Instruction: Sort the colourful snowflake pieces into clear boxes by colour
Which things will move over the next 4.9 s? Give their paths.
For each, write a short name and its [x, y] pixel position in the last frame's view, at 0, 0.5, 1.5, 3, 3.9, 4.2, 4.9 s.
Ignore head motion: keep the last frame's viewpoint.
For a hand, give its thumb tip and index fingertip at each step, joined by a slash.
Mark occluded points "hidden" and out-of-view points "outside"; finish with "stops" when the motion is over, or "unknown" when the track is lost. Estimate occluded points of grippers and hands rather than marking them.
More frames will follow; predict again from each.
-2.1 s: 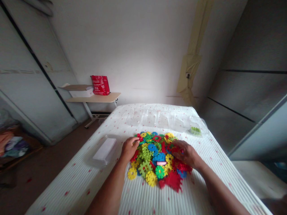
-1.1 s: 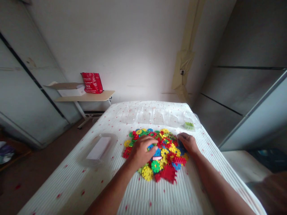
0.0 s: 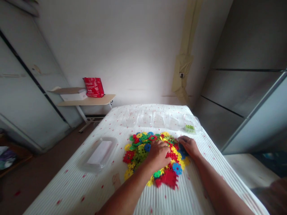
red toothed building piece: [171, 156] [142, 121] [130, 120] stops
lime green square piece: hidden hidden hidden hidden [161, 141] [156, 141] [156, 145]
left hand: [169, 158]/[169, 156] [141, 124]/[141, 121] [130, 136]/[133, 136] [130, 142]/[132, 142] stops
right hand: [179, 140]/[178, 141] [179, 140]/[177, 142] [179, 140]/[177, 142] [164, 140]/[157, 140] [162, 146]/[159, 139] [159, 146]/[155, 136] [160, 152]/[152, 137]

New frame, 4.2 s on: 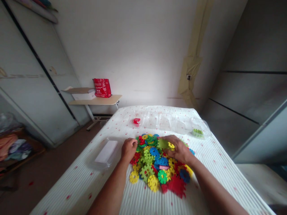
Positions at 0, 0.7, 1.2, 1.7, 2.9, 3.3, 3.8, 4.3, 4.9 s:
lime green square piece: [163, 144] [163, 148] [173, 146] [173, 147] [198, 131] stops
left hand: [135, 143]/[137, 143] [135, 143]/[138, 143] [135, 143]/[137, 143] [135, 143]/[137, 143] [135, 142]/[137, 143] [135, 143]/[138, 143] [136, 143]/[138, 143] [136, 144]/[138, 143] [136, 143]/[140, 137]
right hand: [165, 149]/[161, 139] [166, 155]/[159, 140] [179, 152]/[171, 141] [178, 153]/[171, 142] [202, 128]/[200, 123] [187, 138]/[184, 135] [185, 144]/[183, 143] stops

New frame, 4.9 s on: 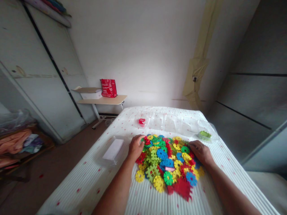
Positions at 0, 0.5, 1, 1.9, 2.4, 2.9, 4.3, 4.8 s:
small red building piece: [147, 142] [146, 141] [142, 131] [143, 120] stops
blue snowflake piece: hidden hidden hidden hidden hidden hidden [196, 153] [191, 144]
left hand: [142, 143]/[145, 136] [146, 143]/[149, 141] [143, 133]/[144, 131] [143, 123]/[146, 122] [146, 144]/[148, 143] stops
right hand: [191, 145]/[189, 146] [191, 145]/[189, 146] [191, 145]/[189, 145] [191, 146]/[189, 145] [192, 146]/[190, 144] [190, 152]/[187, 149] [196, 156]/[193, 151] [189, 145]/[188, 143]

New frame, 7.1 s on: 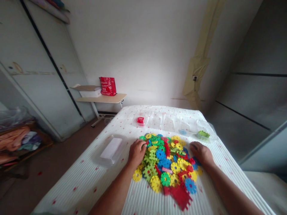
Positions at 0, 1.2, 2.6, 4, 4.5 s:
green snowflake piece: [142, 139] hidden [140, 138] [145, 142] [149, 127]
left hand: [145, 145]/[147, 144] [140, 142]/[144, 138] [138, 139]/[142, 134] [142, 145]/[147, 138] [149, 125]/[148, 123]

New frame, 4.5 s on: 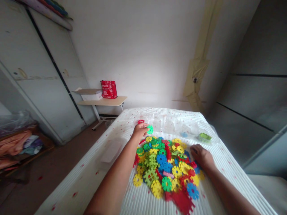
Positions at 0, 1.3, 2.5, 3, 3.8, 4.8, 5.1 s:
green snowflake piece: [150, 130] [157, 127] stops
yellow snowflake piece: [177, 142] [178, 142] [177, 142] [172, 126] [169, 131] stops
yellow snowflake piece: hidden hidden hidden [175, 142] [175, 141] [183, 148] [178, 129]
left hand: [149, 128]/[148, 126] [143, 152]/[148, 147] [141, 151]/[145, 148] stops
right hand: [192, 150]/[190, 150] [184, 148]/[181, 142] [179, 145]/[178, 142] [171, 125]/[171, 122] [176, 143]/[172, 139] [186, 149]/[185, 148] [179, 130]/[179, 129]

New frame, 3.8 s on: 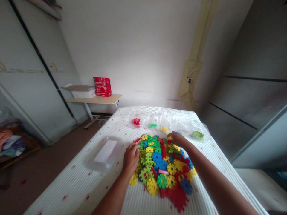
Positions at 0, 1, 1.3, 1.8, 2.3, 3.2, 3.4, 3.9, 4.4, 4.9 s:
yellow snowflake piece: [170, 139] [178, 146] [173, 128] [165, 128] stops
blue snowflake piece: hidden [192, 162] [192, 162] [192, 162] [192, 162] [191, 152] [185, 150] [181, 151] [195, 158] [186, 154]
right hand: [172, 141]/[167, 138] [181, 147]/[180, 146] [174, 129]/[174, 128] [181, 132]/[179, 131] [196, 167]/[190, 158] [191, 155]/[187, 150] [186, 153]/[180, 147] [181, 154]/[177, 149] [197, 162]/[193, 158] [187, 157]/[184, 153]

